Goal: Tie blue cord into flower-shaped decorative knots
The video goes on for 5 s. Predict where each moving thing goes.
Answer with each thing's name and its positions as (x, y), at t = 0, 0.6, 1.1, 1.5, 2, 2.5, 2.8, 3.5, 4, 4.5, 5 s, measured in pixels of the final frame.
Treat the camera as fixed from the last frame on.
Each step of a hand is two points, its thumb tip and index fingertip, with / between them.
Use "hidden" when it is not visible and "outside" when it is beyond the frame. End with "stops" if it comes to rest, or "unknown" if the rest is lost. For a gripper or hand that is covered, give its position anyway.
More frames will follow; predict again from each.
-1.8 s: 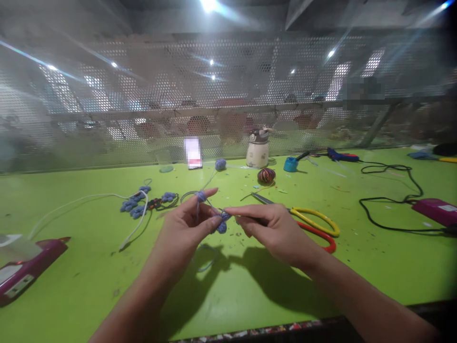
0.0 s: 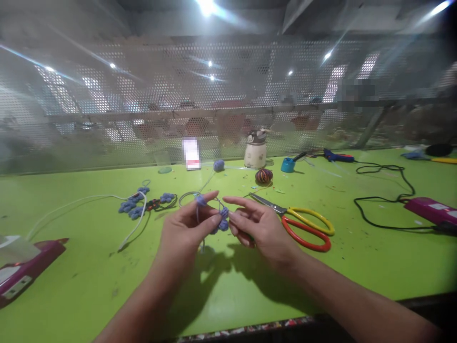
blue cord flower: (222, 221) (215, 226) (213, 226) (214, 225) (219, 225) (224, 225) (225, 234) (224, 218) (214, 222) (215, 226) (215, 227)
metal crochet hook: (231, 218) (235, 213) (234, 213) (233, 214) (238, 215) (237, 212) (234, 218) (236, 208) (227, 213) (226, 220) (225, 222)
left hand: (224, 215)/(218, 194) (218, 219)/(212, 196) (214, 220)/(209, 203) (213, 220)/(208, 218) (222, 218)/(213, 197) (226, 218)/(209, 184) (230, 229)/(209, 182) (226, 215)/(209, 187) (216, 212)/(210, 191) (218, 216)/(214, 197) (218, 217)/(214, 200)
right hand: (226, 214)/(220, 200) (241, 218)/(227, 210) (243, 219)/(230, 213) (242, 219)/(230, 216) (236, 221)/(226, 217) (236, 217)/(220, 201) (234, 226)/(219, 216) (232, 211)/(222, 195) (242, 219)/(222, 212) (245, 221)/(224, 220) (248, 224)/(222, 220)

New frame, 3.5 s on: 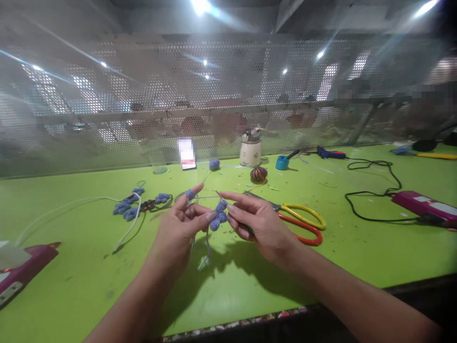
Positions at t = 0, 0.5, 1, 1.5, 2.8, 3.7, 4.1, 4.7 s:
blue cord flower: (218, 216) (208, 221) (209, 225) (210, 225) (208, 218) (210, 224) stops
metal crochet hook: (230, 206) (221, 212) (220, 219) (220, 220) (216, 213) (225, 216) (223, 216) (221, 218)
left hand: (220, 213)/(203, 186) (210, 211)/(204, 190) (212, 215)/(208, 196) (212, 215)/(209, 199) (212, 215)/(202, 190) (210, 226)/(216, 205) (212, 224)/(206, 202) (219, 221)/(193, 180)
right hand: (225, 209)/(217, 194) (236, 216)/(215, 210) (239, 219)/(218, 218) (242, 221)/(216, 219) (232, 218)/(212, 212) (224, 223)/(210, 213) (223, 223)/(210, 215) (224, 221)/(211, 218)

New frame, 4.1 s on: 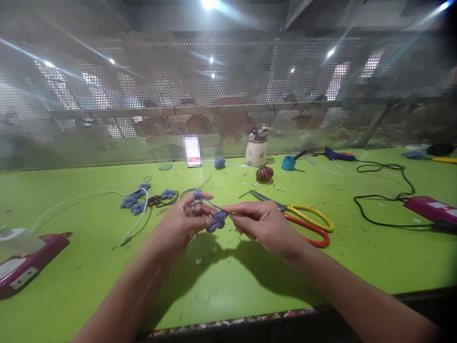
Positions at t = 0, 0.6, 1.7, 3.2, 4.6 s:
left hand: (219, 221)/(214, 199) (227, 218)/(200, 176) (225, 211)/(200, 180) (221, 207)/(207, 182) (224, 206)/(208, 181)
right hand: (230, 220)/(217, 212) (231, 219)/(218, 215) (229, 216)/(220, 209) (232, 215)/(227, 216) (229, 219)/(216, 207)

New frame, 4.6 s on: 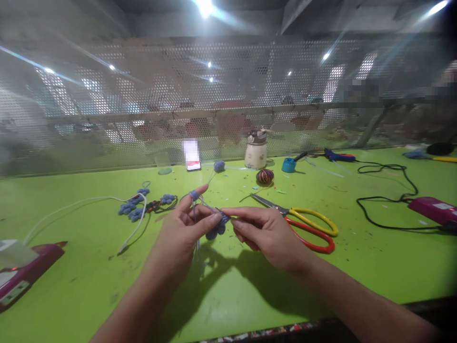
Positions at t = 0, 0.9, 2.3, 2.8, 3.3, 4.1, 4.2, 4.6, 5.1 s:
blue cord flower: (217, 227) (223, 227) (218, 233) (220, 230) (222, 222) (206, 227) (207, 227) (217, 228) (216, 224)
metal crochet hook: (231, 218) (232, 219) (231, 227) (229, 226) (228, 217) (216, 224) (217, 225) (232, 218) (233, 217)
left hand: (224, 213)/(208, 186) (220, 223)/(227, 194) (221, 224)/(222, 204) (225, 222)/(224, 204) (225, 218)/(216, 194) (210, 221)/(207, 213) (211, 222)/(210, 214) (219, 223)/(218, 197) (216, 211)/(212, 187)
right hand: (230, 226)/(216, 213) (229, 224)/(218, 217) (249, 227)/(223, 225) (253, 229)/(224, 222) (227, 222)/(218, 215) (245, 229)/(215, 222) (242, 231)/(214, 223) (233, 225)/(217, 216) (232, 225)/(216, 214)

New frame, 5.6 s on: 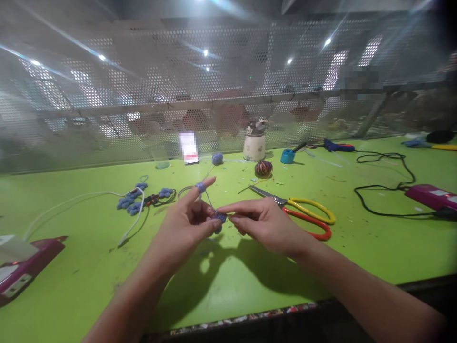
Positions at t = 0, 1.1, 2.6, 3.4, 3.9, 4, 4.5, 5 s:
blue cord flower: (218, 221) (217, 221) (215, 219) (216, 221) (211, 223) (211, 224) (203, 227) (202, 234)
metal crochet hook: (230, 214) (235, 208) (230, 210) (231, 210) (236, 207) (237, 207) (237, 210) (235, 220)
left hand: (225, 219)/(213, 178) (223, 214)/(209, 180) (222, 214)/(217, 189) (220, 210)/(215, 186) (216, 213)/(211, 186) (215, 213)/(209, 186) (206, 213)/(210, 188) (206, 221)/(215, 201)
right hand: (231, 220)/(214, 213) (239, 211)/(227, 209) (227, 214)/(225, 214) (229, 213)/(223, 202) (237, 211)/(227, 204) (239, 210)/(228, 203) (241, 212)/(230, 207) (252, 220)/(238, 224)

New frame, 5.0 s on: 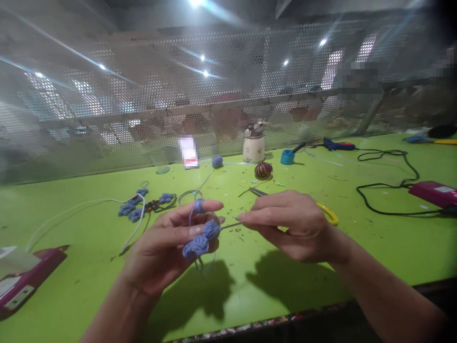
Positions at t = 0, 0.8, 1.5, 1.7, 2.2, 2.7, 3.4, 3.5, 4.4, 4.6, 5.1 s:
blue cord flower: (201, 241) (211, 232) (218, 233) (218, 226) (217, 231) (205, 237) (218, 229) (217, 224) (215, 235) (220, 229) (198, 230)
metal crochet hook: (234, 225) (232, 214) (227, 217) (227, 217) (228, 214) (232, 214) (227, 216) (226, 214) (226, 214) (228, 214) (227, 210)
left hand: (205, 228)/(214, 206) (217, 224)/(211, 216) (228, 220)/(207, 179) (220, 218)/(205, 177) (227, 216)/(200, 179) (217, 220)/(203, 181) (225, 221)/(216, 183) (224, 219)/(222, 189) (225, 222)/(227, 196) (226, 221)/(226, 190) (202, 214)/(200, 193)
right hand: (252, 225)/(238, 229) (236, 221)/(222, 212) (233, 220)/(217, 218) (229, 220)/(220, 220) (228, 215)/(222, 201) (242, 217)/(235, 219) (227, 219)/(225, 224) (225, 214)/(225, 221) (228, 218)/(228, 224) (226, 214)/(230, 223) (239, 217)/(230, 219)

